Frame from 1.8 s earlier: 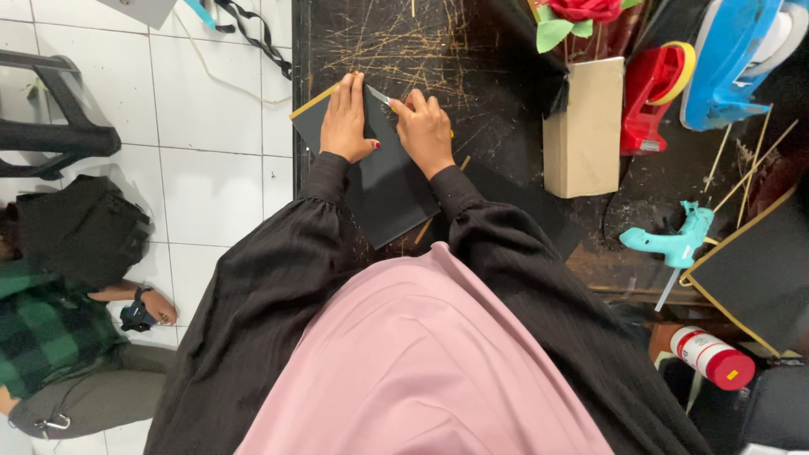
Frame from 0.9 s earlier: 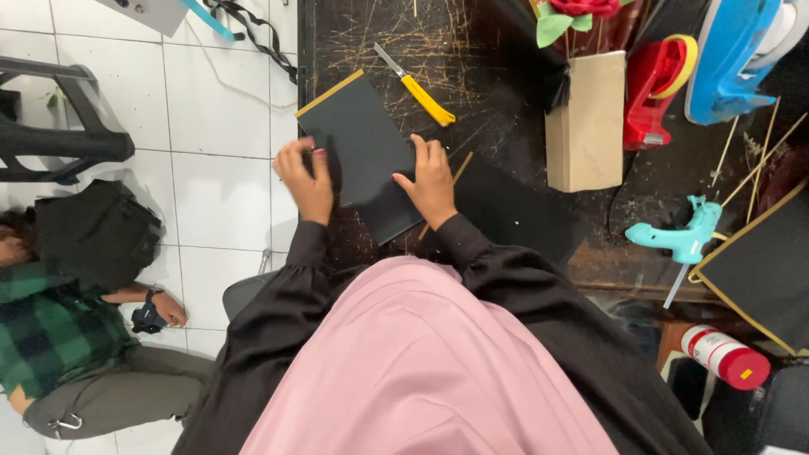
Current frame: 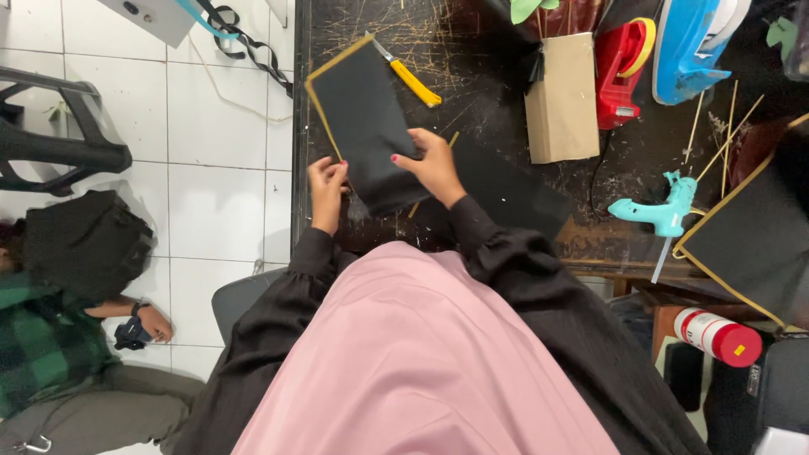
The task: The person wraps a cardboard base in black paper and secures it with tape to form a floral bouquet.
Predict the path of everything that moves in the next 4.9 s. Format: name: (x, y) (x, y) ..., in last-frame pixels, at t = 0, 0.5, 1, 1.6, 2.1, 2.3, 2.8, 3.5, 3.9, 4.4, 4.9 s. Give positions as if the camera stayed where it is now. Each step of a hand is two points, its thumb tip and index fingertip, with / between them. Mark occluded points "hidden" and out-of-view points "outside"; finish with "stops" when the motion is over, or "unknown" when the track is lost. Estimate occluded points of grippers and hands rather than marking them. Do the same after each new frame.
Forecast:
flower bouquet on cardboard base: (564, 58) (564, 58) (564, 58) (565, 50) (510, 76) (487, 100) stops
black gold-edged paper sheet: (364, 124) (424, 153) (423, 151) (417, 155) (400, 159) (398, 160) (381, 153) (371, 137) (396, 190) (384, 142) (366, 156)
left hand: (345, 162)/(329, 161) (390, 160)/(383, 155) (386, 154)/(367, 137) (361, 156)/(351, 138) (342, 178)/(328, 159) (348, 176)/(326, 158) (343, 178)/(331, 160) (331, 163)/(289, 139) (365, 172)/(359, 146) (356, 170)/(327, 151) (364, 196)/(349, 163)
right hand: (390, 158)/(404, 131) (466, 167)/(476, 158) (464, 181)/(482, 163) (541, 123)/(617, 52) (493, 164)/(558, 102) (473, 182)/(523, 124) (346, 205)/(357, 154) (407, 171)/(423, 128) (440, 187)/(458, 152) (421, 196)/(441, 137) (414, 200)/(425, 160)

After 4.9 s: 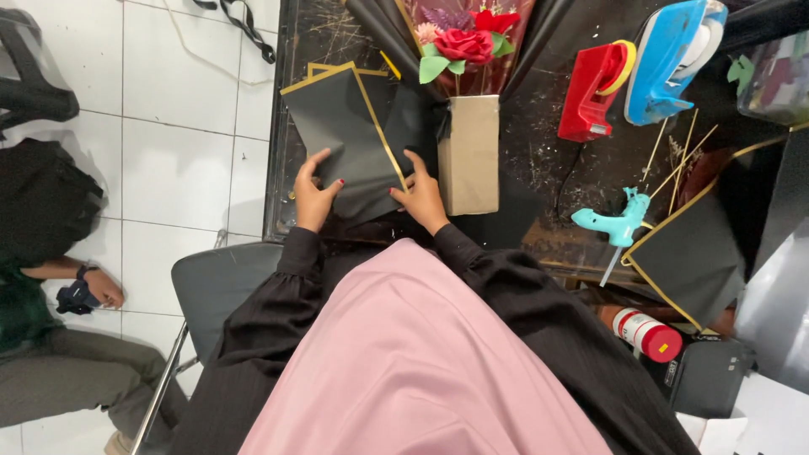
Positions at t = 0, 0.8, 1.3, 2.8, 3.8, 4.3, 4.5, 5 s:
black gold-edged paper sheet: (348, 142) (342, 143) (333, 140) (347, 160) (328, 234) (341, 215) (340, 200) (334, 192)
black gold-edged paper sheet: (398, 114) (398, 114) (398, 114) (398, 114) (343, 151) (320, 138) stops
translucent black tissue sheet: hidden hidden hidden hidden (603, 300) (525, 224) (526, 223) (603, 173)
left hand: (343, 183)/(330, 148) (331, 177)/(307, 130) (342, 194)/(320, 151) (337, 167)/(326, 151) (324, 161)/(310, 140) (339, 201)/(337, 172) (338, 186)/(334, 161) (338, 181)/(329, 158)
right hand: (393, 190)/(407, 151) (359, 179)/(377, 143) (334, 179)/(363, 159) (347, 218)/(337, 208) (364, 223)/(361, 206) (478, 217)/(509, 207) (485, 214)/(507, 199) (598, 172)/(632, 160)

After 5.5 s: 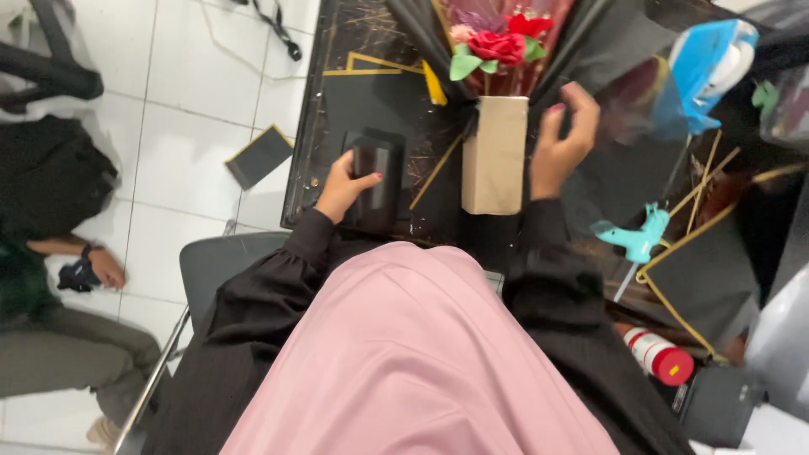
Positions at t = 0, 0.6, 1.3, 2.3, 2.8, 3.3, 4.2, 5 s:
black gold-edged paper sheet: (373, 179) (358, 167) (403, 172) (407, 152) (383, 128) (401, 157) (382, 158) (377, 145)
left hand: (380, 175)/(375, 157) (343, 142)/(334, 129) (386, 186)/(389, 152) (369, 149)/(379, 132) (374, 152)/(367, 143) (355, 134)/(362, 121) (384, 206)/(391, 163) (391, 180)/(394, 144)
right hand: (562, 107)/(566, 90) (410, 191)/(415, 178) (442, 185)/(446, 177) (400, 182)/(419, 151) (388, 198)/(395, 171) (440, 191)/(434, 181) (410, 202)/(429, 204) (382, 212)/(387, 211)

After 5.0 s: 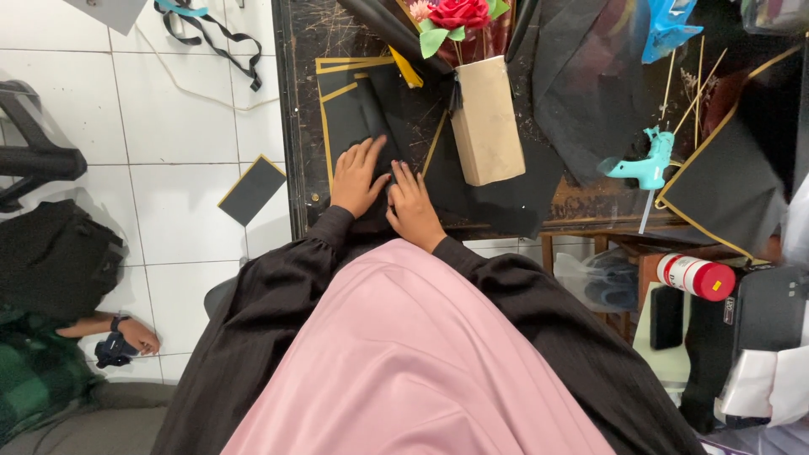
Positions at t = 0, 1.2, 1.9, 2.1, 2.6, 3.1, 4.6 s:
flower bouquet on cardboard base: (482, 68) (482, 68) (482, 68) (482, 68) (455, 60) (405, 90) (401, 87)
black gold-edged paper sheet: (367, 142) (368, 139) (381, 122) (439, 123) (494, 114) (477, 131) (505, 115)
translucent black tissue sheet: (588, 91) (588, 91) (588, 91) (588, 91) (588, 91) (588, 91) (603, 60)
left hand: (389, 173)/(382, 136) (391, 204)/(382, 142) (404, 197)/(384, 133) (413, 158)/(385, 117) (482, 135)/(444, 124) (442, 158)/(397, 149) (513, 156)/(517, 122)
right hand: (389, 206)/(394, 203) (391, 171)/(378, 134) (395, 159)/(397, 139) (461, 161)/(468, 140) (508, 140)/(512, 134) (494, 143)/(490, 130) (567, 108)/(588, 67)

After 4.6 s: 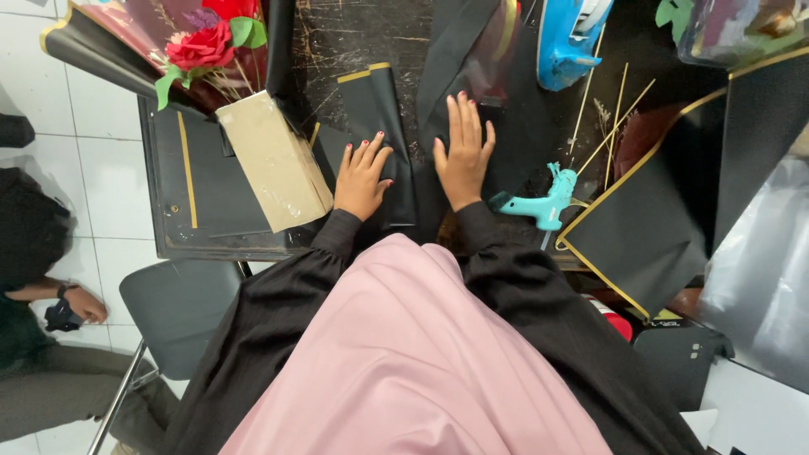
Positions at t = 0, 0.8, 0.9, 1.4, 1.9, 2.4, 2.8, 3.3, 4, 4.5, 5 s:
black gold-edged paper sheet: (379, 139) (378, 142) (377, 142) (377, 143) (375, 151) (376, 175) (370, 146) stops
translucent black tissue sheet: (487, 88) (561, 86) (640, 125) (646, 168) stops
left hand: (391, 183)/(391, 149) (388, 186)/(388, 148) (388, 186)/(388, 147) (386, 185)/(387, 148) (391, 202)/(385, 152) (395, 200)/(387, 151) (390, 202)/(384, 153) stops
right hand: (438, 140)/(447, 100) (606, 150)/(636, 115) (659, 176)/(689, 166) (397, 172)/(386, 135) (397, 203)/(380, 139) (397, 187)/(385, 136) (432, 137)/(435, 113) (593, 88)/(609, 72) (596, 65)/(581, 74) (570, 79)/(559, 93) (567, 75)/(564, 85)

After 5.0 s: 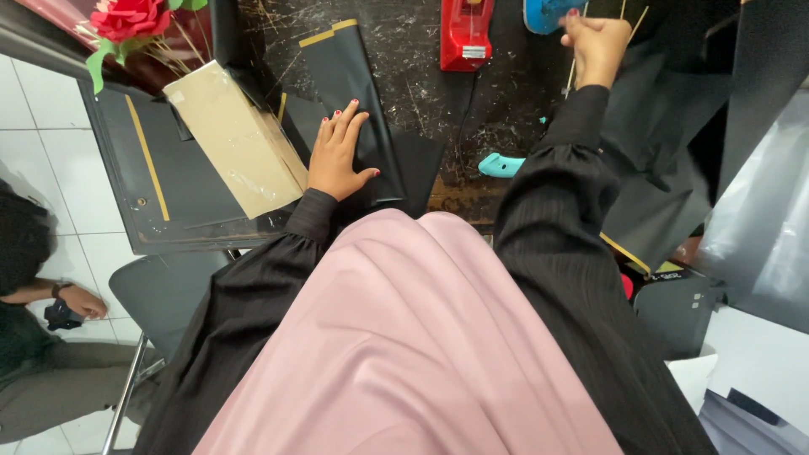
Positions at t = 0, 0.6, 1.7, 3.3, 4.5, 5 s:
piece of clear tape: (570, 15) (558, 25) (473, 65) (375, 125) hidden (362, 143)
left hand: (377, 173)/(366, 115) (377, 174)/(366, 117) (377, 175)/(367, 119) (370, 174)/(362, 115) (370, 175)/(360, 114) (370, 168)/(352, 107)
right hand: (567, 7)/(563, 19) (556, 22)/(551, 45) (471, 65)/(469, 77) (373, 132)/(394, 127) (347, 12)/(367, 7) (365, 141)/(387, 134)

